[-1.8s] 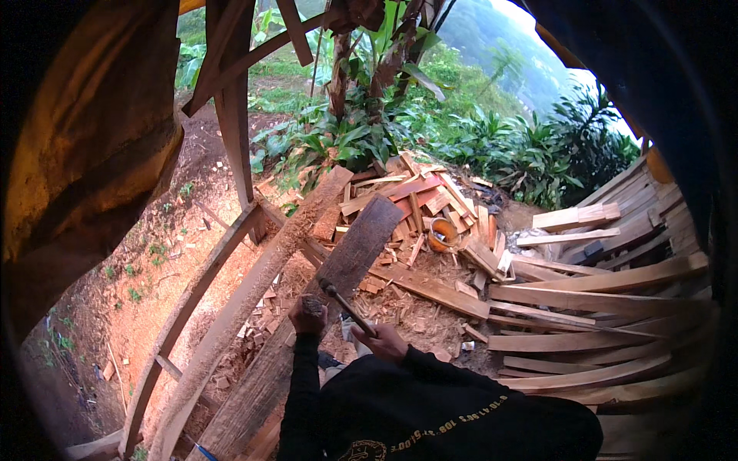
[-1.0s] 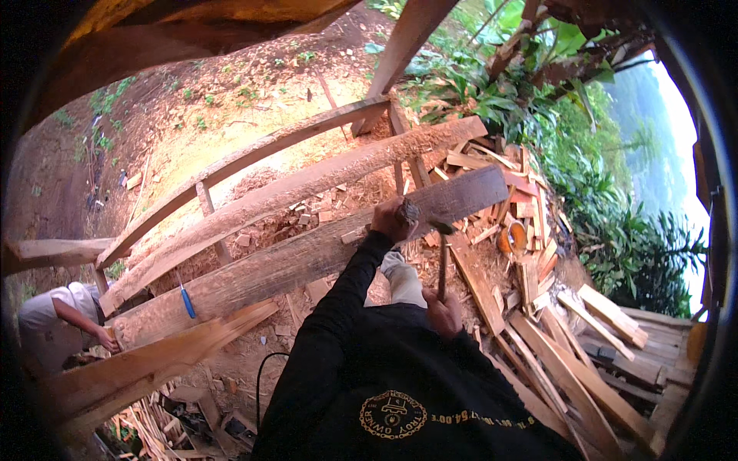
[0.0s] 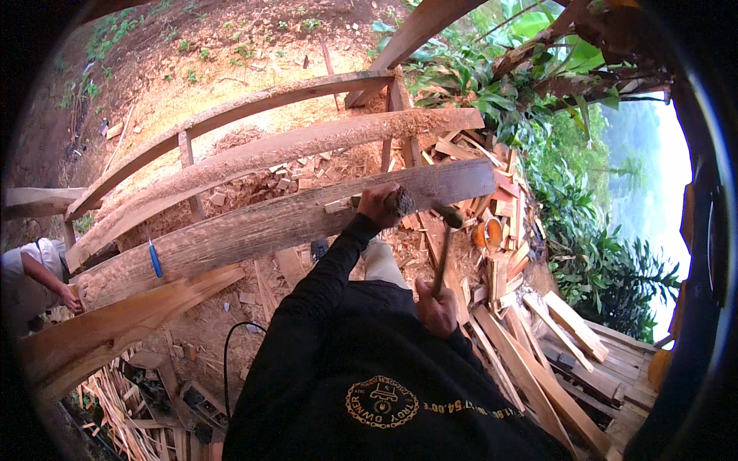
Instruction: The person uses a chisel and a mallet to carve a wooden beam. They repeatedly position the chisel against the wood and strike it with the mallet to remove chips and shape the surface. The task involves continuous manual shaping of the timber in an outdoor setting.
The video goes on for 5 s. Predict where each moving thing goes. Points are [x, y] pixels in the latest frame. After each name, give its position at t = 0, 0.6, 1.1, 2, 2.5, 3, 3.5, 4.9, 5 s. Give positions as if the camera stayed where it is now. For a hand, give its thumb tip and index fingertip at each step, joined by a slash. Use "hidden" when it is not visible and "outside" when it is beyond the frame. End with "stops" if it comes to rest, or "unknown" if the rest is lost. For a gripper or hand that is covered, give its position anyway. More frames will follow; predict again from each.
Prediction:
hammer with wooden handle: [444, 250] [611, 371] [480, 251] [427, 248] [488, 289] [496, 273] [503, 253] [431, 242] [434, 242]
right hand: [420, 281]/[423, 304] [598, 322]/[572, 337] [437, 274]/[436, 294] [408, 284]/[413, 296] [438, 282]/[435, 297] [647, 364]/[618, 369] [445, 265]/[449, 285] [412, 285]/[415, 295] [413, 286]/[420, 296]

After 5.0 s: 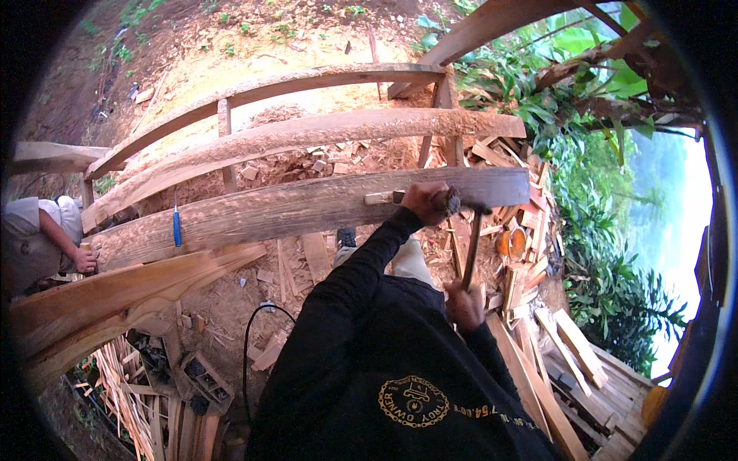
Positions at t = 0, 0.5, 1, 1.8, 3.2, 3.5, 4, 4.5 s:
hammer with wooden handle: [473, 243] [462, 250] [472, 252] [486, 256] [438, 186] stops
chisel with thick wooden handle: [438, 201] [440, 200] [442, 204] [441, 211] [445, 230] [445, 245] [448, 241] [472, 223]
left hand: [446, 205]/[444, 195] [453, 207]/[446, 196] [452, 206]/[446, 199] [448, 214]/[447, 205] [462, 238]/[466, 230] [461, 250]/[465, 244] [456, 238]/[451, 222] [401, 194]/[397, 183]
right hand: [447, 285]/[452, 296] [442, 288]/[444, 296] [473, 279]/[471, 290] [457, 284]/[449, 293] [437, 207]/[445, 205] [433, 210]/[440, 217] [437, 241]/[447, 223] [473, 220]/[470, 215]

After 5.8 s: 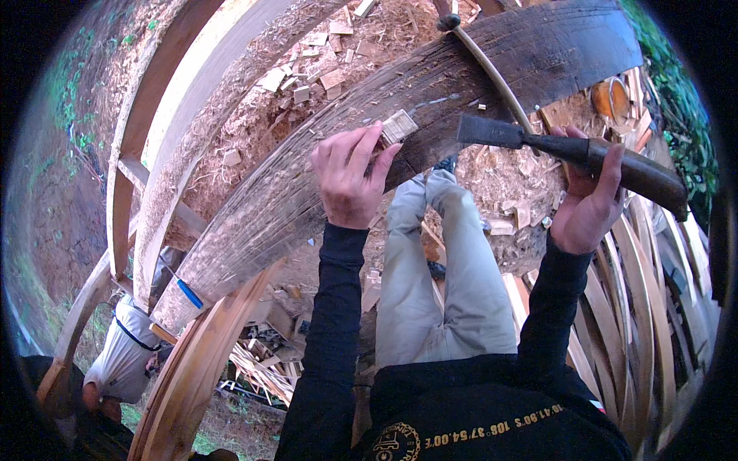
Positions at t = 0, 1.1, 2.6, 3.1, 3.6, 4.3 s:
chisel with thick wooden handle: [577, 156] [577, 160] [405, 78] [546, 123] [538, 201] [602, 244]
small notched wooden block: [386, 134] [407, 155] [387, 205] [390, 174] [405, 133] [398, 112]
left hand: [394, 147]/[378, 129] [417, 189]/[376, 145] [363, 224]/[317, 151] [384, 204]/[317, 170] [383, 109]/[372, 83] [396, 145]/[378, 115]
right hand: [615, 148]/[599, 139] [615, 156]/[597, 146] [403, 183]/[394, 141] [462, 191]/[488, 133] [473, 200]/[496, 190] [597, 223]/[593, 205]

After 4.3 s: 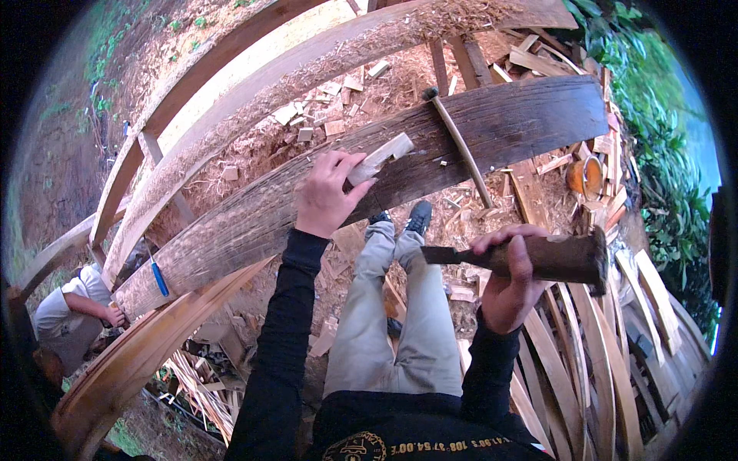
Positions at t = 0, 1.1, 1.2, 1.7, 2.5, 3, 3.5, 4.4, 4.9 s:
chisel with thick wooden handle: [525, 258] [477, 195] [481, 193] [456, 192] [504, 177] [506, 185] [506, 177] [512, 177] [509, 203]
small notched wooden block: [379, 160] [383, 160] [383, 160] [381, 161] [388, 160] [391, 162] [391, 163] [391, 167] [400, 147]
left hand: [371, 182]/[363, 156] [376, 185]/[370, 156] [376, 185]/[371, 156] [378, 184]/[370, 158] [368, 150]/[364, 153] [375, 163]/[369, 166] [375, 160]/[369, 165] [373, 155]/[369, 156] [395, 150]/[404, 130]
right hand: [517, 238]/[518, 229] [437, 173]/[455, 157] [437, 172]/[456, 155] [419, 179]/[437, 161] [541, 156]/[537, 147] [555, 160]/[544, 155] [553, 153]/[546, 153] [598, 192]/[552, 138] [484, 173]/[524, 162]

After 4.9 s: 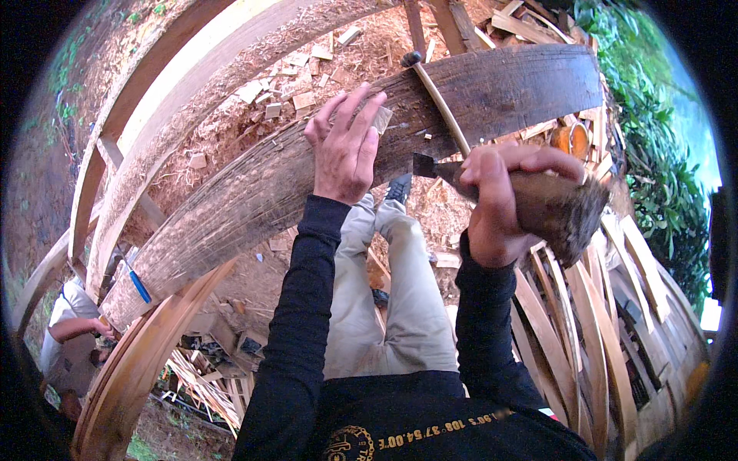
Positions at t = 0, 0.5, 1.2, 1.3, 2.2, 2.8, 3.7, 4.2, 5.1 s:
chisel with thick wooden handle: [513, 196] [511, 163] [452, 209] [441, 212] [393, 208] [375, 213] [379, 232] [378, 207] [392, 178]
small notched wooden block: [376, 122] [341, 124] [349, 143] stops
left hand: [371, 126]/[380, 103] [338, 127]/[331, 99] [327, 125]/[330, 112] stops
right hand: [483, 159]/[531, 148] [492, 128]/[509, 115] [445, 192]/[472, 174] [427, 190]/[451, 169] [386, 181]/[404, 171] [385, 196]/[402, 172] [398, 210]/[403, 195] [385, 179]/[389, 172] [374, 133]/[398, 110]

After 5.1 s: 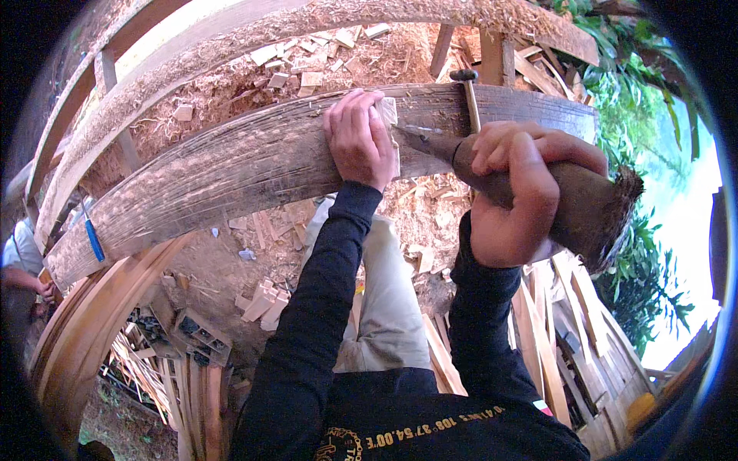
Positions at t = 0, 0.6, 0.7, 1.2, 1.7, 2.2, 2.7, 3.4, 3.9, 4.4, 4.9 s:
chisel with thick wooden handle: [519, 182] [548, 196] [553, 199] [547, 211] [535, 211] [534, 206] [535, 218] [507, 220] [511, 239] [441, 249] [412, 184]
small notched wooden block: [390, 131] [390, 136] [393, 140] [391, 143] [393, 143] [391, 149] [392, 160] [393, 163] [390, 162] [442, 173] [442, 173]
left hand: [377, 111]/[378, 97] [399, 141]/[380, 89] [391, 138]/[381, 90] [391, 130]/[389, 100] [394, 126]/[401, 99] [394, 131]/[390, 105] [380, 157]/[360, 152] [376, 153]/[362, 150] [374, 152]/[361, 149] [489, 249]/[494, 193] [461, 176]/[459, 157]
right hand: [521, 143]/[541, 135] [585, 173]/[583, 174] [589, 172]/[586, 175] [554, 197]/[579, 184] [536, 213]/[564, 194] [562, 176]/[562, 170] [557, 203]/[562, 193] [507, 195]/[531, 181] [443, 206]/[515, 190] [409, 232]/[471, 164] [455, 148]/[474, 154]

